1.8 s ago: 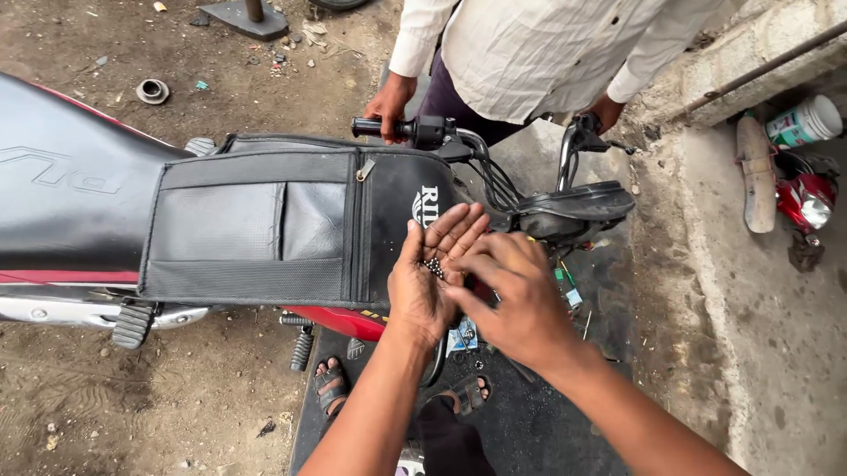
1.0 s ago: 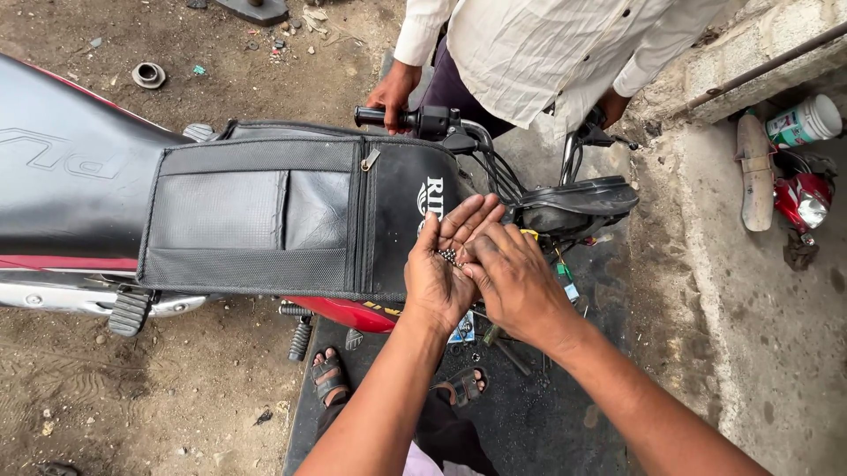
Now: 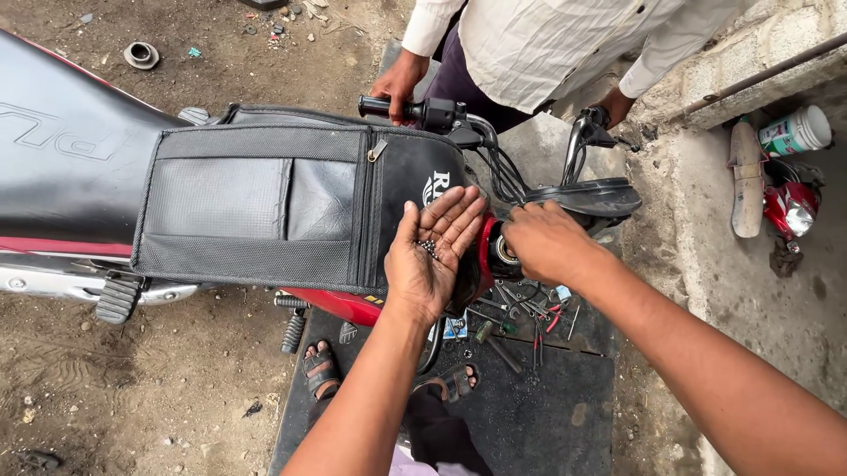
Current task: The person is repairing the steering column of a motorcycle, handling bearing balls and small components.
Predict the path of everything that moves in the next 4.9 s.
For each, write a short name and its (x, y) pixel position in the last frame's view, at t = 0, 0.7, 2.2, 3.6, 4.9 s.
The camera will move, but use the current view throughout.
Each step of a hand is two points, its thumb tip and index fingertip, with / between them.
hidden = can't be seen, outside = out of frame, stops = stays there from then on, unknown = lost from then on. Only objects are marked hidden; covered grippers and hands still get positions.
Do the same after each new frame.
bunch of small steel bearing balls: (427, 247) (431, 247) (453, 263) (450, 261) (446, 253)
left hand: (406, 201)/(460, 191) (410, 201)/(464, 191) (440, 214)/(491, 209) (436, 212)/(485, 207) (430, 204)/(483, 198)
right hand: (530, 253)/(520, 245) (513, 255)/(515, 254) (461, 275)/(457, 250) (471, 254)/(465, 248) (532, 255)/(525, 244)

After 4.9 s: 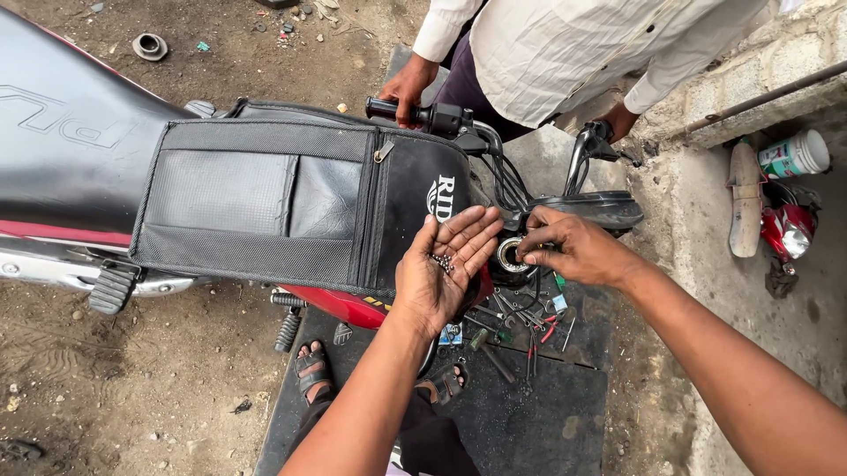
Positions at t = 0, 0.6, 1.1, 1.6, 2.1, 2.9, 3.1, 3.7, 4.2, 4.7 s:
right hand: (527, 266)/(520, 255) (583, 269)/(540, 268) (578, 301)/(525, 270) (450, 276)/(449, 248) (455, 274)/(449, 248) (465, 266)/(464, 255) (465, 267)/(463, 255) (527, 251)/(529, 249) (507, 261)/(515, 264) (504, 360)/(502, 322)

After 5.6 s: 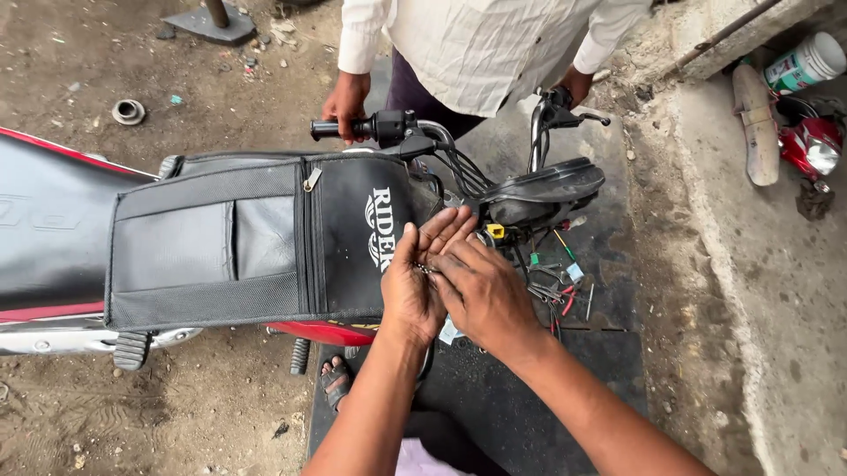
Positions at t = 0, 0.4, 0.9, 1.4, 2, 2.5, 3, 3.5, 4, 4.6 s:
bunch of small steel bearing balls: (423, 268) (419, 261) (386, 241) (363, 251) (380, 250) (393, 249) (379, 246) (366, 250) (377, 240) (357, 225)
left hand: (408, 223)/(454, 209) (410, 218)/(453, 206) (394, 190)/(443, 195) (379, 205)/(423, 222) (380, 214)/(424, 234) (409, 205)/(449, 223) (393, 202)/(435, 223) (382, 209)/(421, 223) (376, 200)/(401, 204) (342, 176)/(394, 174)
right hand: (434, 279)/(434, 259) (430, 274)/(433, 260) (394, 240)/(396, 229) (340, 254)/(353, 235) (348, 264)/(359, 247) (390, 262)/(396, 235) (387, 265)/(388, 237) (357, 244)/(366, 230) (384, 224)/(380, 220) (440, 162)/(434, 173)

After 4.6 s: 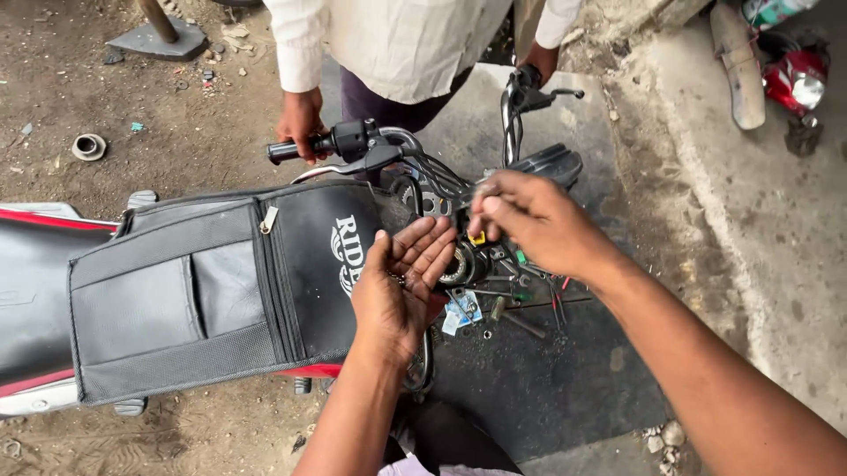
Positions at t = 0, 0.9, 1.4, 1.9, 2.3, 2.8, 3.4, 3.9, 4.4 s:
bunch of small steel bearing balls: (400, 279) (355, 256) (389, 256) (393, 261) (389, 265) (392, 268) (381, 279) (372, 287) (374, 289)
left hand: (378, 230)/(431, 219) (318, 213)/(365, 182) (348, 227)/(383, 187) (351, 233)/(382, 193) (342, 240)/(372, 196) (346, 243)/(375, 197) (331, 258)/(359, 212) (322, 267)/(347, 219) (321, 273)/(349, 223)
right hand: (484, 208)/(478, 219) (476, 200)/(466, 199) (487, 185)/(487, 191) (493, 178)/(492, 183) (497, 186)/(493, 191) (492, 177)/(490, 185) (494, 216)/(500, 204) (497, 205)/(502, 192) (495, 189)/(485, 185)

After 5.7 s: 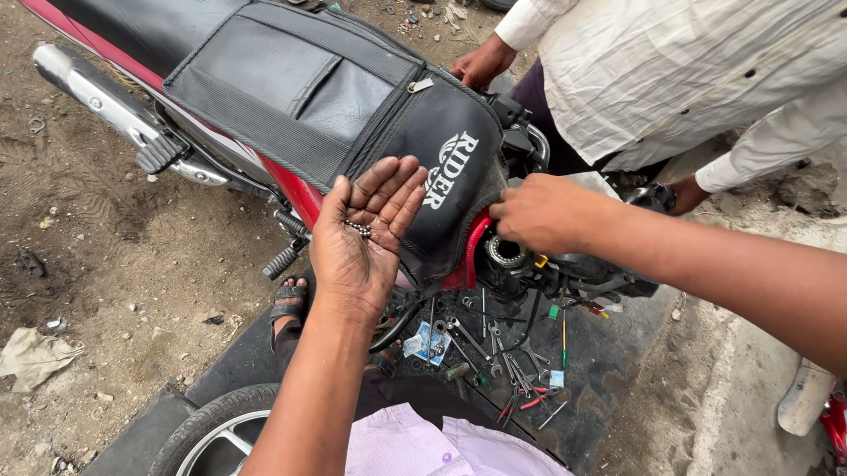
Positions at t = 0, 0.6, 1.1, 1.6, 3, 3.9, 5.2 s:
bunch of small steel bearing balls: (359, 229) (390, 242) (407, 250) (412, 252) (372, 250) (391, 243) (409, 249)
left hand: (336, 175)/(392, 163) (363, 188)/(429, 172) (384, 193)/(448, 178) (395, 197)/(452, 187) (349, 195)/(410, 181) (373, 189)/(434, 170) (400, 199)/(458, 185)
right hand: (521, 235)/(521, 230) (485, 260)/(480, 226) (418, 268)/(404, 233) (432, 257)/(435, 247) (487, 229)/(493, 217) (397, 259)/(401, 239) (439, 249)/(441, 245)

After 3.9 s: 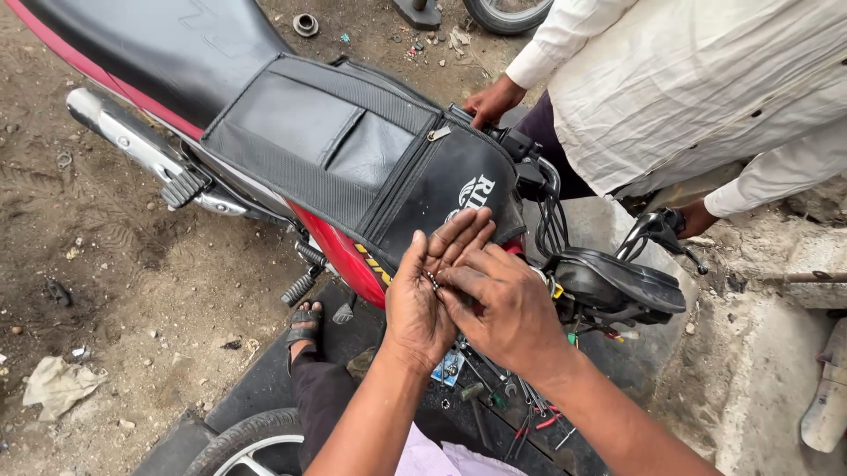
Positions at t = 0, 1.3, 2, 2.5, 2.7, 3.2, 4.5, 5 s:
bunch of small steel bearing balls: (431, 279) (448, 284) (449, 283) (419, 260) (416, 262) (415, 262) (455, 279) (456, 282)
left hand: (415, 229)/(471, 210) (439, 237)/(493, 224) (436, 231)/(492, 220) (411, 213)/(463, 204) (406, 216)/(458, 205) (409, 216)/(459, 204) (447, 231)/(497, 220) (444, 235)/(497, 227)
right hand: (441, 295)/(444, 277) (477, 284)/(478, 280) (495, 283)/(496, 268) (544, 284)/(542, 280) (523, 284)/(520, 274) (520, 285)/(520, 274) (479, 292)/(481, 273) (486, 291)/(485, 271)

